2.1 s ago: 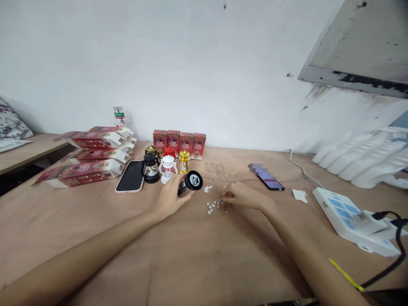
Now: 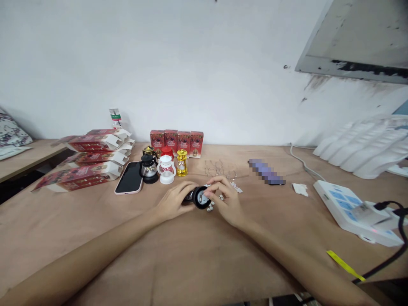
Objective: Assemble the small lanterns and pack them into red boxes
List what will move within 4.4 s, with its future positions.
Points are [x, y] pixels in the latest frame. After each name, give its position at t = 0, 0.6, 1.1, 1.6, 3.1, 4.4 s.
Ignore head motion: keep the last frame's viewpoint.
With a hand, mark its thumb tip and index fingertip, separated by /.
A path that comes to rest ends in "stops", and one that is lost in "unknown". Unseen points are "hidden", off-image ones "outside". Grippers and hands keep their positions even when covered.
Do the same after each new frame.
black lantern: [197, 196] [196, 196] [196, 197] [196, 199] [192, 189] [190, 187]
white battery cover: [203, 197] [202, 197] [202, 199] [203, 200] [201, 185] [197, 186]
left hand: [195, 204]/[200, 189] [196, 204]/[199, 188] [196, 205]/[199, 189] [194, 203]/[199, 188] [191, 195]/[192, 178] [185, 195]/[188, 181]
right hand: [206, 191]/[206, 195] [206, 191]/[203, 195] [205, 194]/[204, 198] [203, 194]/[207, 192] [212, 183]/[211, 185] [211, 184]/[215, 180]

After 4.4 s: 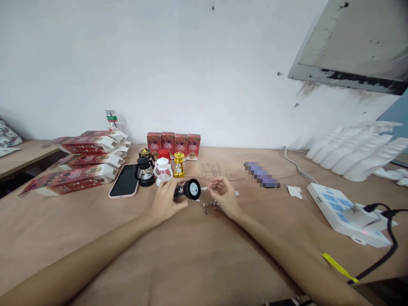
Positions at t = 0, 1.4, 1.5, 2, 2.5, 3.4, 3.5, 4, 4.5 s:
white battery cover: [194, 189] [197, 197] [197, 197] [198, 198] [198, 197] hidden hidden hidden [190, 202]
left hand: [182, 199]/[186, 184] [184, 201]/[189, 188] [185, 201]/[189, 189] [187, 201]/[189, 190] [185, 201]/[188, 190] [189, 202]/[189, 191] [189, 203]/[189, 191] [189, 200]/[190, 190] [189, 201]/[194, 189]
right hand: [208, 187]/[212, 183] [205, 201]/[201, 205] [205, 202]/[200, 206] [203, 203]/[200, 206] [203, 198]/[201, 199] [201, 200]/[199, 204] [201, 200]/[200, 204] [200, 201]/[197, 204] [213, 188]/[208, 184]

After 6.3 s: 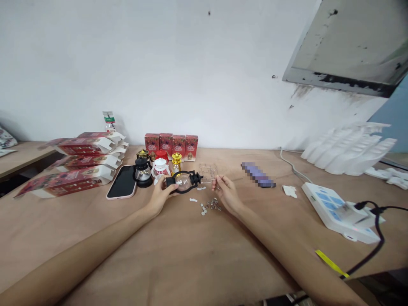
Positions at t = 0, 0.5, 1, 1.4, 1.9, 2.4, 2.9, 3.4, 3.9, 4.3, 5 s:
black lantern: [183, 181] [185, 183] [186, 185] [186, 185] [189, 188] [188, 188] [189, 190] [192, 192] [191, 187] [199, 197] [192, 207]
thin wire handle: [209, 176] [207, 182] [205, 183] [206, 182] [207, 185] [207, 183] [207, 185] [208, 188] [202, 184] [203, 193] [192, 201]
left hand: [178, 185]/[172, 181] [179, 187]/[175, 180] [181, 190]/[177, 181] [181, 190]/[177, 181] [183, 193]/[180, 184] [182, 190]/[180, 183] [183, 193]/[181, 184] [187, 200]/[183, 188] [194, 201]/[178, 195] [199, 213]/[187, 199] [100, 179]/[91, 168]
right hand: [217, 177]/[216, 181] [211, 182]/[211, 186] [211, 181]/[212, 187] [211, 181]/[212, 187] [210, 182]/[209, 187] [211, 181]/[212, 188] [209, 185]/[210, 190] [211, 182]/[211, 188] [210, 205]/[213, 198] [201, 200]/[202, 182] [195, 208]/[194, 187]

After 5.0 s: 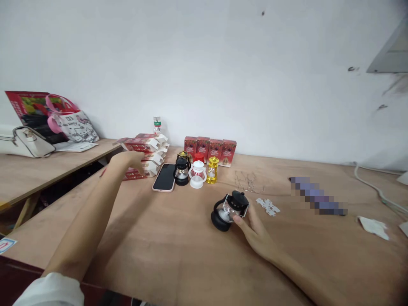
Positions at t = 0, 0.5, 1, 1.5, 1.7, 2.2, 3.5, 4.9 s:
red lantern box: [133, 173] [151, 165] [182, 153] [249, 127] [251, 127] [250, 137] [269, 129] [271, 117]
right hand: [233, 213]/[232, 191] [232, 206]/[233, 189] [259, 161]/[254, 139] [239, 142]/[236, 140] [244, 142]/[243, 147] [253, 138]/[246, 141] [276, 120]/[264, 122] [232, 154]/[235, 138]

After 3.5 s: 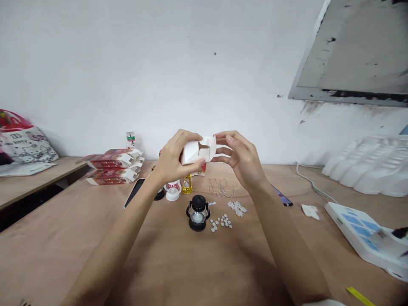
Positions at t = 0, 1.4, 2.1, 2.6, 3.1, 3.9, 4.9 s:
black lantern: [198, 212] [198, 212] [196, 216] [200, 220] [218, 157] [217, 158] hidden
thin wire handle: hidden hidden hidden [202, 198] [235, 153] [223, 147] hidden
red lantern box: [197, 151] [192, 144] [149, 136] [182, 163] [192, 188] [197, 174] [201, 181]
left hand: [204, 160]/[203, 143] [195, 145]/[189, 127] [160, 137]/[132, 108] [186, 171]/[183, 142] [199, 195]/[198, 164] [199, 183]/[196, 154] [206, 182]/[212, 150]
right hand: [222, 139]/[216, 140] [196, 168]/[197, 153] [196, 225]/[184, 203] [207, 233]/[196, 204] [233, 160]/[228, 146] [213, 163]/[227, 142] [226, 156]/[214, 156]

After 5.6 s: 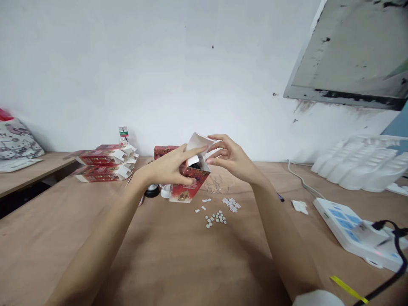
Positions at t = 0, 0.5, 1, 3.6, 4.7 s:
red lantern box: [190, 180] [199, 184] [202, 179] [210, 159] [210, 159]
left hand: [192, 180]/[208, 148] [206, 181]/[206, 172] [212, 160]/[192, 147] [179, 233]/[199, 208] [187, 179]/[193, 178]
right hand: [206, 160]/[206, 138] [204, 157]/[189, 150] [209, 159]/[197, 143] unknown

